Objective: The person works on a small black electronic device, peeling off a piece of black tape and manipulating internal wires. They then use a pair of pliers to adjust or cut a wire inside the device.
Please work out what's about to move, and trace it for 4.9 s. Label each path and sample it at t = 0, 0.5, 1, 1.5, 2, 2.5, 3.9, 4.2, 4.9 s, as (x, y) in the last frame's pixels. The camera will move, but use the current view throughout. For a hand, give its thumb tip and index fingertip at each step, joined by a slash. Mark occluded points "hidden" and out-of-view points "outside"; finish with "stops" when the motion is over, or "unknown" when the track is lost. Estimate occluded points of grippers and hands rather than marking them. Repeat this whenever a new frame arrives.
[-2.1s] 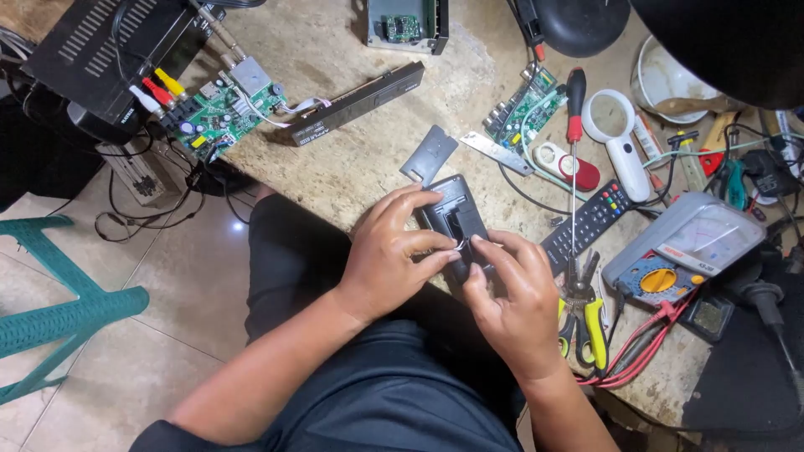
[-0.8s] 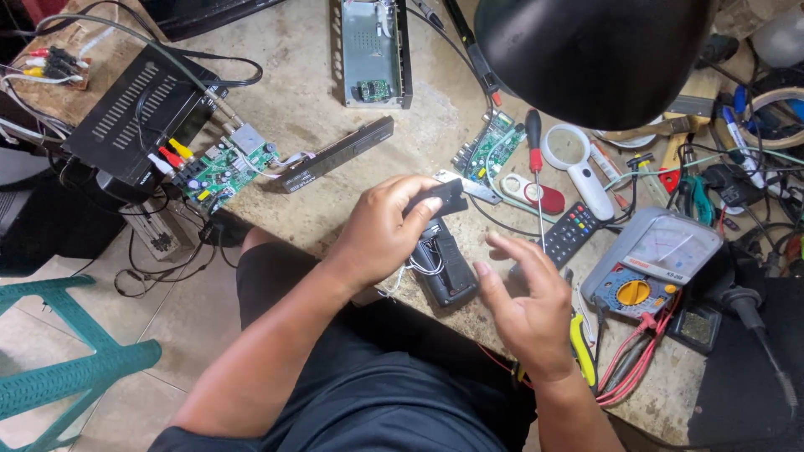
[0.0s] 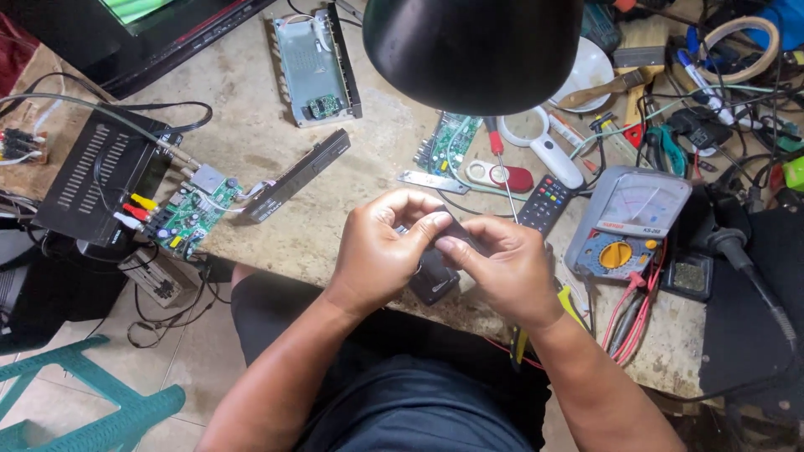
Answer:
flat black plastic battery cover: (457, 236) (476, 231) (482, 242) (470, 246) (466, 244) (463, 245) (472, 252) (466, 254) (463, 255)
left hand: (444, 215)/(443, 210) (466, 207)/(466, 201) (477, 216)/(477, 209) (470, 226)/(473, 216) (464, 216)/(466, 206) (455, 217)/(458, 208) (463, 225)/(468, 214) (457, 224)/(463, 215) (451, 223)/(457, 215)
right hand: (439, 239)/(444, 236) (473, 251)/(471, 222) (482, 244)/(475, 241) (471, 244)/(461, 248) (474, 236)/(459, 248) (478, 255)/(458, 252) (474, 259)/(458, 262) (485, 267)/(457, 264) (472, 274)/(458, 256)

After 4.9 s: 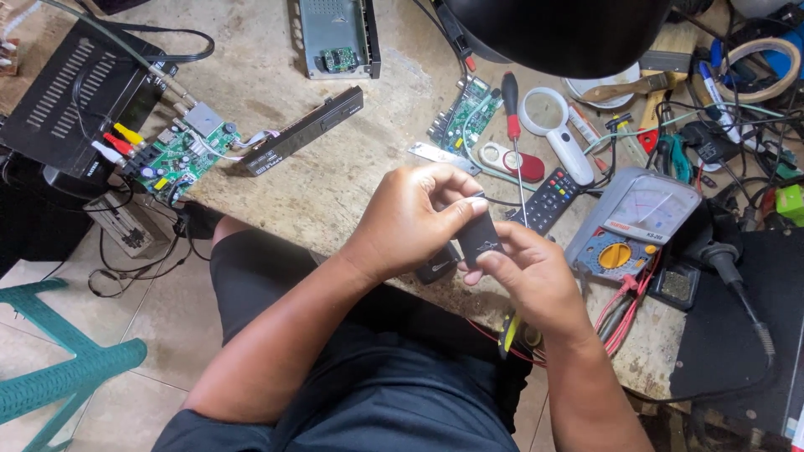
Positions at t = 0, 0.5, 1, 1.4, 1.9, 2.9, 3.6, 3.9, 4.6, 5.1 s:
flat black plastic battery cover: (477, 235) (476, 240) (477, 243) (466, 235) (462, 234) (301, 227) (228, 220) (325, 239) (432, 226) (435, 208)
left hand: (471, 200)/(477, 192) (476, 209)/(480, 199) (478, 213)/(483, 203) (467, 206)/(475, 194) (461, 205)/(467, 194) (280, 199)/(271, 188) (194, 201)/(186, 195) (303, 218)/(307, 208) (386, 199)/(422, 171) (417, 193)/(426, 176)
right hand: (482, 256)/(468, 236) (492, 253)/(464, 240) (494, 252)/(467, 244) (479, 244)/(459, 228) (470, 246)/(454, 228) (407, 275)/(401, 261) (323, 282)/(303, 276) (409, 284)/(402, 276) (441, 258)/(459, 235) (432, 245)/(458, 226)

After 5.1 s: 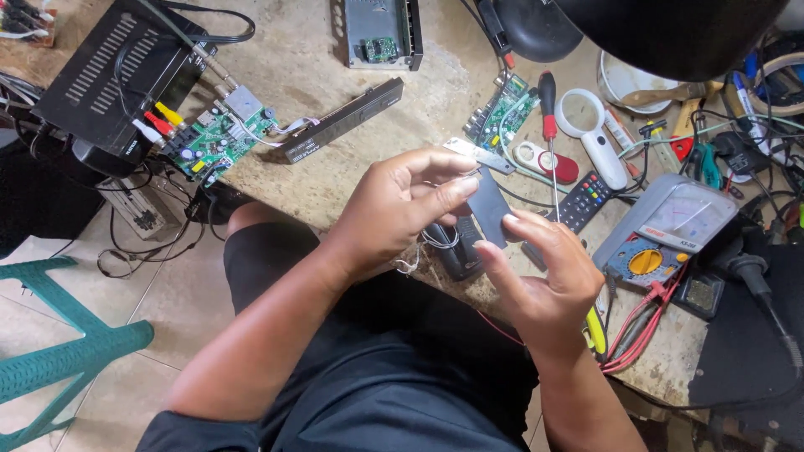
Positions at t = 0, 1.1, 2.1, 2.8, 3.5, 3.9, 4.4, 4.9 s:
small black electronic device with white wires: (455, 241) (448, 233) (451, 234) (445, 224) (450, 238) (450, 237) (449, 241) (447, 233)
flat black plastic battery cover: (486, 205) (438, 163) (444, 173) (439, 273) (435, 191) (443, 191) (471, 222) (467, 240)
left hand: (472, 188)/(477, 172) (426, 163)/(422, 140) (420, 181)/(415, 160) (427, 258)/(427, 237) (422, 186)/(418, 164) (430, 188)/(430, 165) (445, 206)/(447, 187) (442, 232)/(446, 212)
right hand: (480, 242)/(509, 224) (460, 251)/(478, 215) (459, 252)/(485, 237) (476, 238)/(490, 212) (473, 262)/(493, 238) (465, 257)/(488, 234) (465, 256)/(519, 227) (456, 259)/(508, 241)

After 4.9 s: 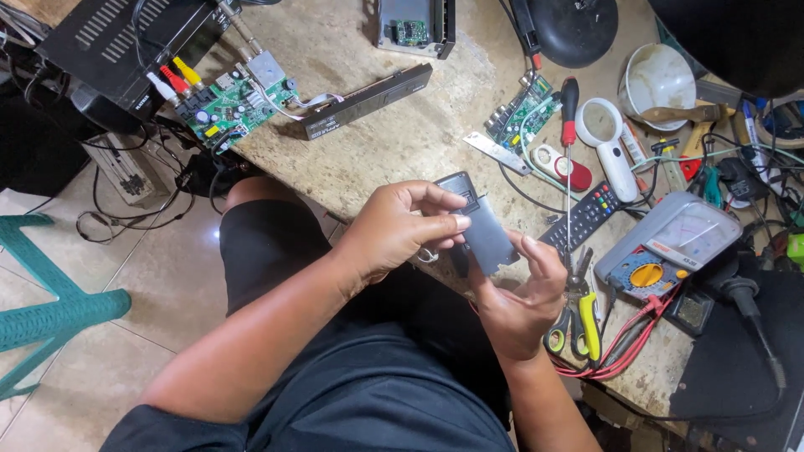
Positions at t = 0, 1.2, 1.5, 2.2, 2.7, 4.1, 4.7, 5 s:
flat black plastic battery cover: (486, 235) (486, 240) (487, 235) (487, 220) (492, 224) (470, 227) (469, 222) (473, 228)
left hand: (463, 224)/(466, 204) (466, 232)/(467, 208) (469, 212)/(472, 202) (477, 196)/(478, 191) (464, 183)/(468, 173) (458, 241)/(456, 237) (442, 216)/(462, 204) (449, 221)/(478, 206)
right hand: (470, 253)/(529, 240) (471, 259)/(524, 251) (476, 247)/(510, 235) (474, 243)/(492, 226) (488, 246)/(503, 231) (459, 250)/(477, 231) (453, 240)/(472, 222) (453, 241)/(473, 219)

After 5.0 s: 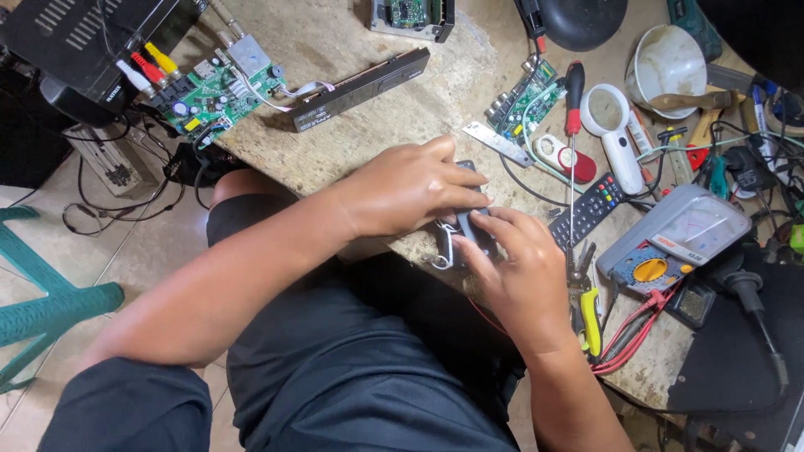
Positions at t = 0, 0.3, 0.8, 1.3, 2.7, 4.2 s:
small black electronic device with white wires: (466, 216) (471, 220) (475, 224) (468, 218) (444, 211) (436, 215)
flat black plastic battery cover: (475, 225) (476, 219) (474, 202) (472, 200) (458, 213) (458, 207)
left hand: (449, 217)/(480, 201) (447, 223)/(477, 196) (444, 214)/(472, 181) (436, 215)/(477, 189) (418, 217)/(449, 174) (404, 219)/(411, 216)
right hand: (454, 239)/(475, 215) (463, 238)/(480, 214) (483, 243)/(496, 224) (484, 242)/(486, 233) (468, 251)/(461, 240) (464, 241)/(469, 232)

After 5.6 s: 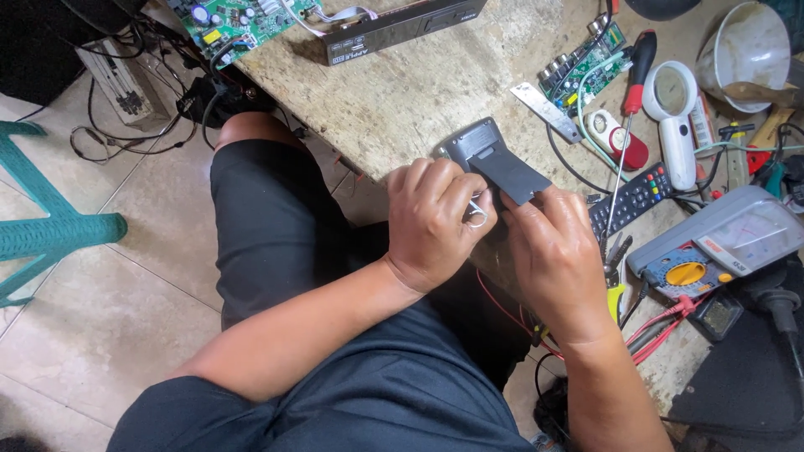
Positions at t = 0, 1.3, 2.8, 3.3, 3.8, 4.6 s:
small black electronic device with white wires: (487, 172) (483, 168) (481, 171) (488, 175) (493, 174) (512, 186)
flat black plastic battery cover: (509, 173) (505, 175) (502, 173) (501, 173) (507, 171) (544, 169)
left hand: (485, 191)/(479, 187) (479, 191)/(477, 191) (477, 190)/(478, 190) (472, 188)/(475, 187) (483, 188)/(484, 182) (506, 186)/(489, 135)
right hand: (509, 212)/(505, 197) (508, 211)/(504, 201) (504, 211)/(498, 203) (513, 209)/(522, 204) (484, 241)/(518, 205) (538, 249)/(553, 202)

